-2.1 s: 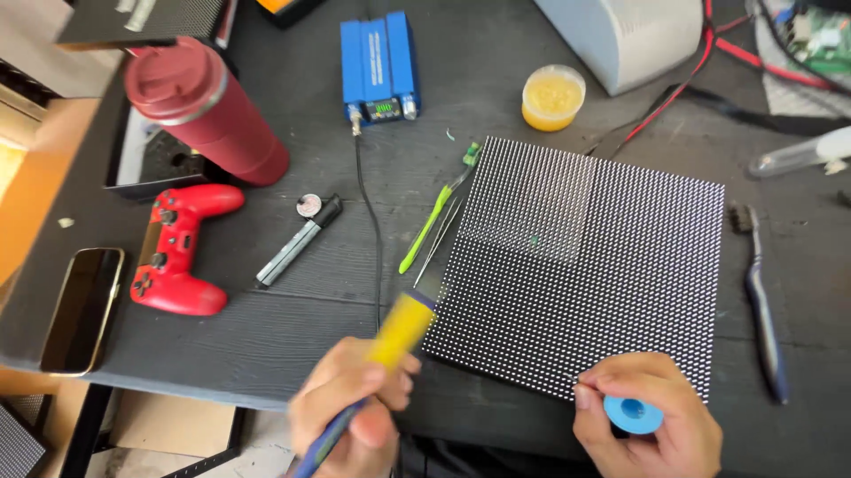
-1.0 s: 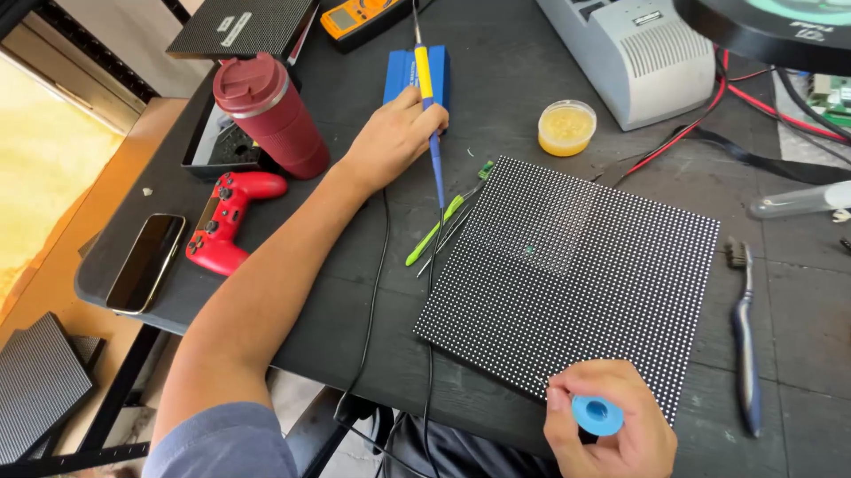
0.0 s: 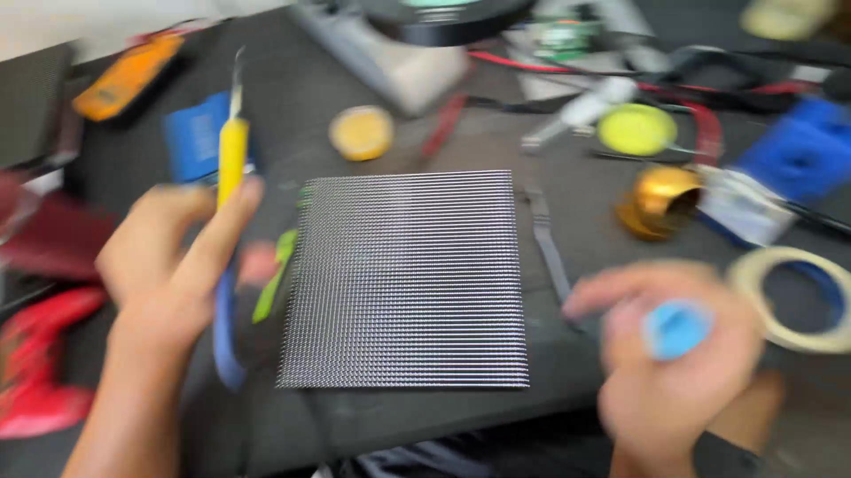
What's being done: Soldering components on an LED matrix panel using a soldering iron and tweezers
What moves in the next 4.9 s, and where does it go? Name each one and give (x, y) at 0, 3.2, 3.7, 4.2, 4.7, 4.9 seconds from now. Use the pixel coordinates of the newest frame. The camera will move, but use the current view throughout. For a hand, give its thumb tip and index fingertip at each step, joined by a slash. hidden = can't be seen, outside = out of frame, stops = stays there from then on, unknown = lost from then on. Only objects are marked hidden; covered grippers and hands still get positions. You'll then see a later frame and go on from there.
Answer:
yellow and blue soldering iron: (230, 206) (185, 153) stops
blue spool of solder wire: (675, 329) (617, 309) (601, 302) (582, 305) (571, 304) (567, 304)
left hand: (267, 223)/(245, 189) (225, 186)/(225, 184) stops
right hand: (606, 309)/(597, 321) (626, 296)/(618, 283) (570, 285)/(580, 278) (542, 291)/(563, 282) (528, 298)/(558, 283) (526, 297)/(553, 282)

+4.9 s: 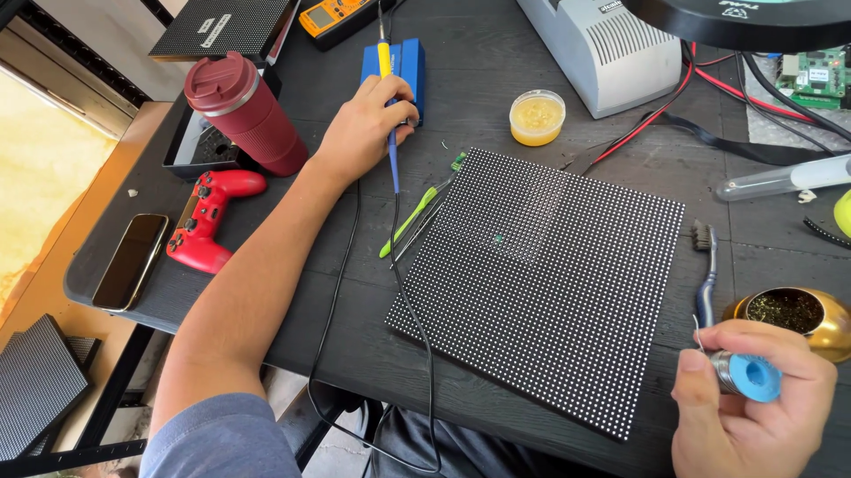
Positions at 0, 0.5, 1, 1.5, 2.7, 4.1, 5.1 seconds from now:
yellow and blue soldering iron: (387, 82) (361, 160) (453, 331) (700, 375) (476, 334) (431, 258) (421, 336)
blue spool of solder wire: (749, 376) (732, 373) outside outside outside (670, 409) (601, 393)
left hand: (404, 125)/(408, 120) (381, 154)/(390, 132) (417, 330)/(435, 323) (696, 394)/(706, 365) (431, 286)/(493, 319) (404, 255)/(405, 247) (386, 334)/(396, 326)
right hand: (694, 346)/(737, 345) (683, 347)/(721, 340) (827, 352)/outside outside outside (622, 382)/(655, 377) (560, 376)/(580, 361)

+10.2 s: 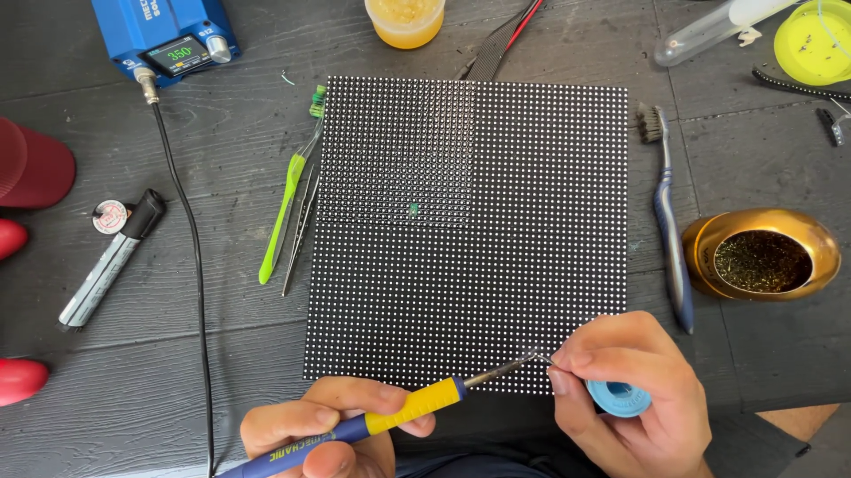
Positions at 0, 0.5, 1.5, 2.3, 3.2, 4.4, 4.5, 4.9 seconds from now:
yellow and blue soldering iron: (368, 422) (371, 424) (346, 413) (363, 415) outside (496, 426) (506, 425) (542, 406)
blue spool of solder wire: (618, 394) (674, 408) (623, 440) (607, 433) (847, 221) stops
metal tweezers: (300, 231) (300, 231) (300, 231) (300, 231) (300, 231) (284, 174) (316, 160) (402, 131)
left hand: (316, 456)/(326, 421) (317, 464)/(327, 423) (267, 442)/(324, 401) (285, 443)/(339, 403) outside (213, 251)/(195, 263) (225, 223)/(223, 231) (331, 145)/(341, 117)
right hand: (555, 371)/(581, 362) (631, 408)/(677, 378) (587, 441)/(637, 448) (581, 430)/(628, 439) (781, 453)/(787, 449) (482, 440)/(472, 385) (490, 441)/(486, 383) (531, 419)/(526, 365)

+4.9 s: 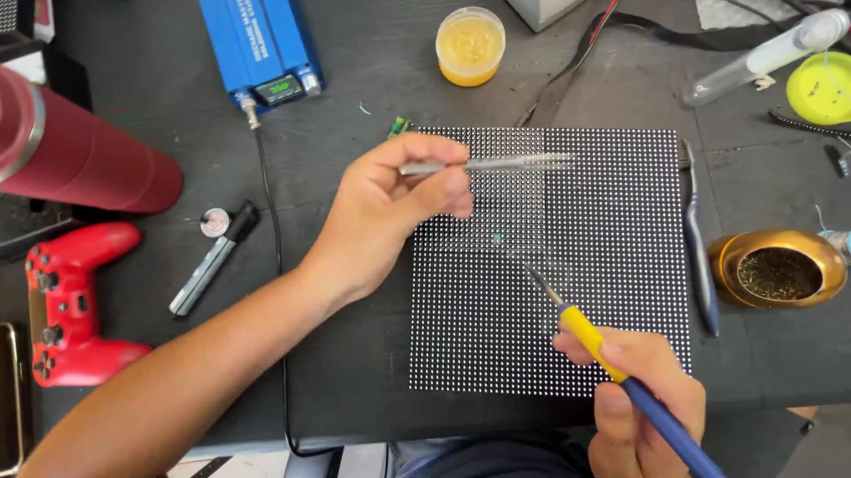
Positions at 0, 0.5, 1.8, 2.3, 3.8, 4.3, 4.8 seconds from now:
yellow and blue soldering iron: (622, 378) (563, 308) (541, 303) (536, 293) (527, 290) stops
metal tweezers: (485, 165) (439, 183) (451, 224) (455, 231) stops
left hand: (458, 181)/(462, 160) (443, 159)/(442, 150) (462, 194)/(469, 176) (467, 202)/(471, 189) (469, 204)/(471, 189) stops
right hand: (614, 388)/(607, 349) (567, 334)/(548, 314) (542, 326)/(540, 338) (529, 314)/(539, 337) (510, 310)/(518, 330) (506, 307)/(512, 336) (510, 309)/(508, 337)

